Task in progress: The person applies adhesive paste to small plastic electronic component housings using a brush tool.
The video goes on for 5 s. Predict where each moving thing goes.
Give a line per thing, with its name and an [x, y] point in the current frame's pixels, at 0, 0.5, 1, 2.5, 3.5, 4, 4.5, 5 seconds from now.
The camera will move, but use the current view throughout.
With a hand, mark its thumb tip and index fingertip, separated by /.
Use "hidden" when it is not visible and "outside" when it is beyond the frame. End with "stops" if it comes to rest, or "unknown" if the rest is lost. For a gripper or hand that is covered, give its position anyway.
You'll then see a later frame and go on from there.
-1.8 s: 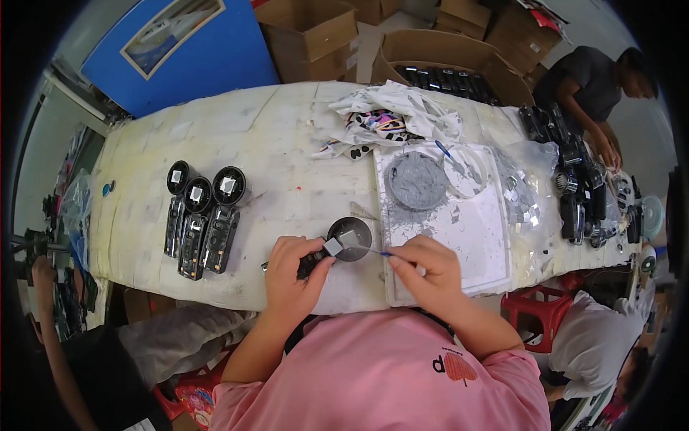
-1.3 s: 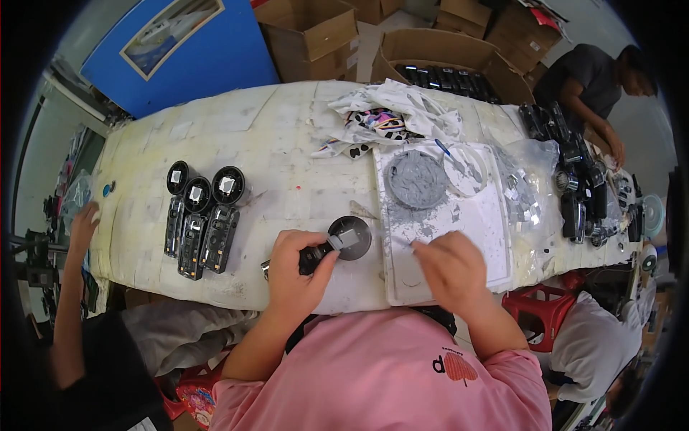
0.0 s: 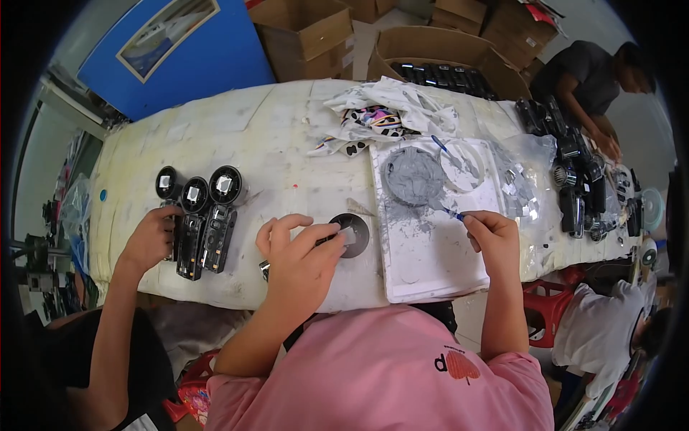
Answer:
blue-handled brush tool: [454, 214] [396, 233] [372, 248] [418, 195] [422, 198] [429, 204] stops
black round-headed plastic housing: [331, 244] [328, 242] [323, 249] [327, 245] [265, 220] [267, 201] [252, 206] [239, 211]
black round-headed plastic housing: [221, 220] [221, 220] [221, 220] [221, 220] [221, 220] [221, 220] [221, 220] [212, 204]
left hand: [336, 251]/[342, 236] [338, 249]/[342, 239] [315, 255]/[313, 238] [353, 255]/[338, 229] [330, 210]/[303, 164] [323, 146]/[321, 128] [322, 203]/[303, 171] [249, 228]/[187, 209]
right hand: [464, 220]/[461, 218] [415, 242]/[409, 233] [400, 271]/[386, 256] [436, 214]/[432, 202] [430, 241]/[434, 211] [463, 242]/[471, 217] [558, 195]/[568, 187] [555, 201]/[575, 186]

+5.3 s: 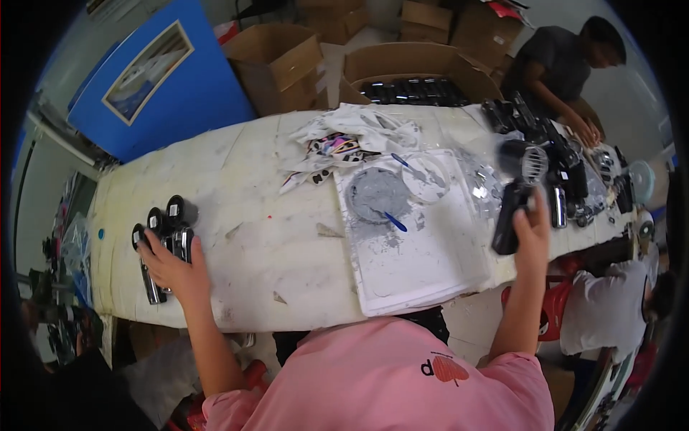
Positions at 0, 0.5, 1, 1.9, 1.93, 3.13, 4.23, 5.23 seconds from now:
blue-handled brush tool: [392, 220] [392, 220] [392, 220] hidden hidden [402, 220] [409, 222] [377, 242]
black round-headed plastic housing: [517, 194] [321, 257] [318, 262] [311, 267] [308, 268] [312, 261] stops
small square metal plate: hidden hidden hidden [319, 265] [314, 265] [319, 257] hidden [333, 246]
left hand: [197, 241]/[151, 231] [303, 258]/[286, 218] [340, 277]/[338, 253] [326, 275]/[315, 263] [318, 277]/[306, 264] [315, 268]/[311, 258] [334, 254]/[336, 243] [320, 279]/[306, 246]
right hand: [517, 211]/[529, 184] [384, 268]/[378, 226] [500, 188]/[503, 175] [400, 235]/[396, 221] [377, 241]/[370, 230] [415, 225]/[412, 217] [420, 235]/[417, 224] [398, 252]/[391, 241]

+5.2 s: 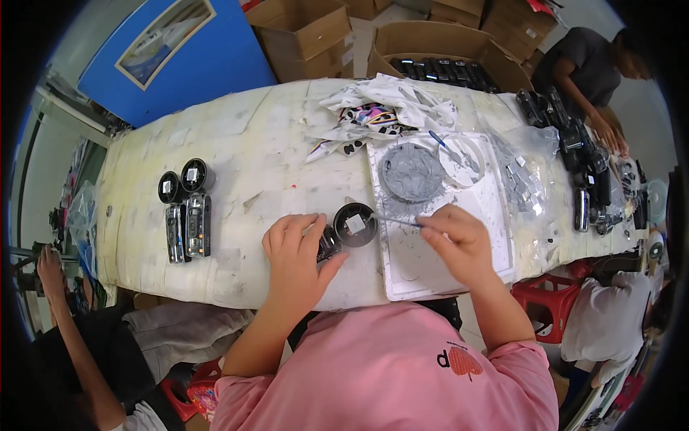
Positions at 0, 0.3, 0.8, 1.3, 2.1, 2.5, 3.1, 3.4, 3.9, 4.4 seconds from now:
blue-handled brush tool: [403, 223] [376, 236] [418, 203] [419, 212] stops
black round-headed plastic housing: [334, 238] [333, 238] [311, 224] [245, 213] [217, 208] [216, 220] stops
black round-headed plastic housing: hidden hidden hidden hidden [560, 110] [377, 327] [321, 258] [309, 244] [313, 243] [307, 250]
small square metal plate: hidden hidden hidden hidden hidden hidden hidden hidden [461, 181] [317, 248]
left hand: [339, 258]/[327, 223] [338, 258]/[323, 225] [311, 245]/[294, 217] [251, 225]/[228, 208] [222, 221]/[201, 207] [380, 262]/[408, 236] [320, 283]/[315, 233] [320, 261]/[321, 234] [314, 257]/[316, 243] [318, 259]/[313, 247]
right hand: [423, 235]/[417, 222] [399, 256]/[388, 242] [418, 222]/[415, 207] [544, 147]/[553, 130] [565, 131]/[569, 108] [424, 322]/[395, 305] [512, 165]/[517, 166] [519, 165]/[520, 162] [472, 190]/[470, 182] [339, 237]/[332, 230]

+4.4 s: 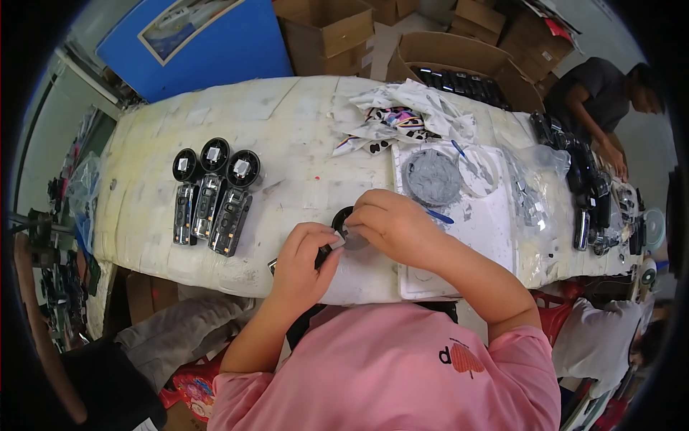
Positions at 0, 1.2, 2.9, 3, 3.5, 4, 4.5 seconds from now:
blue-handled brush tool: [437, 215] [430, 213] [446, 208] [434, 214] [413, 218] [377, 239] [434, 218]
black round-headed plastic housing: [326, 242] [341, 237] stops
small square metal plate: [336, 241] [338, 236] [338, 235] [338, 235] [345, 236] [345, 231] [361, 221]
left hand: [336, 252]/[333, 240] [342, 243]/[346, 228] [337, 247]/[340, 229] [338, 249]/[339, 229] [342, 248]/[336, 230] [344, 246]/[320, 224] [358, 230]/[350, 214]
right hand: [360, 232]/[354, 224] [444, 226]/[443, 216] [452, 214]/[449, 212] [440, 217]/[435, 217] [425, 224]/[419, 221] [392, 255]/[386, 241] [441, 232]/[441, 219]

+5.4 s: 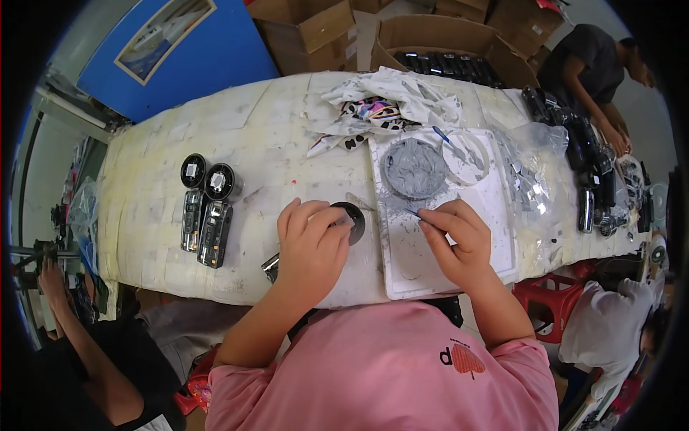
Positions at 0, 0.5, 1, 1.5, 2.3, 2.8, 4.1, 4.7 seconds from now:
blue-handled brush tool: [412, 213] [393, 224] [366, 241] [434, 200] [423, 192] [429, 198] stops
black round-headed plastic housing: [325, 237] [324, 237] [326, 240] [333, 269] [289, 227] [244, 205] [207, 208] [207, 208]
black round-headed plastic housing: [586, 205] [586, 205] [586, 205] [586, 205] [586, 205] [586, 205] [451, 253] [329, 247]
left hand: [341, 236]/[348, 227] [337, 250]/[344, 227] [328, 263]/[307, 224] [331, 290]/[327, 248] [296, 244]/[283, 213] [253, 220]/[231, 198] [295, 254]/[256, 165] [345, 270]/[327, 214]
right hand: [424, 227]/[422, 213] [410, 240]/[405, 225] [389, 259]/[376, 251] [442, 216]/[442, 203] [434, 209]/[432, 197] [436, 214]/[440, 185] [469, 302]/[446, 230] [516, 176]/[519, 174]

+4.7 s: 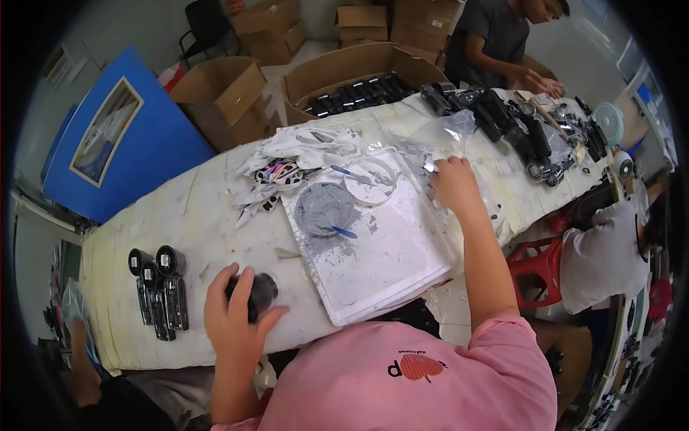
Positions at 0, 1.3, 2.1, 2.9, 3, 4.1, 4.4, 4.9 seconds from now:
blue-handled brush tool: [340, 231] [340, 231] [340, 231] [338, 232] [338, 232] [310, 284] [294, 287] [313, 268]
black round-headed plastic housing: [252, 296] [265, 298] stops
small square metal plate: [431, 167] [276, 297] [269, 297] [267, 295] stops
left hand: [285, 312]/[249, 271] [283, 309]/[269, 293] [276, 307]/[267, 302] [274, 304]/[264, 301] [273, 304]/[263, 300] [270, 304]/[247, 300] [269, 302]/[245, 300] [268, 303]/[254, 292]
right hand: [432, 175]/[435, 172] [291, 287]/[278, 283] [293, 294]/[274, 285] [329, 245]/[325, 233] [340, 233]/[337, 221] [328, 289]/[318, 281] [312, 292]/[300, 285] [327, 276]/[319, 268]

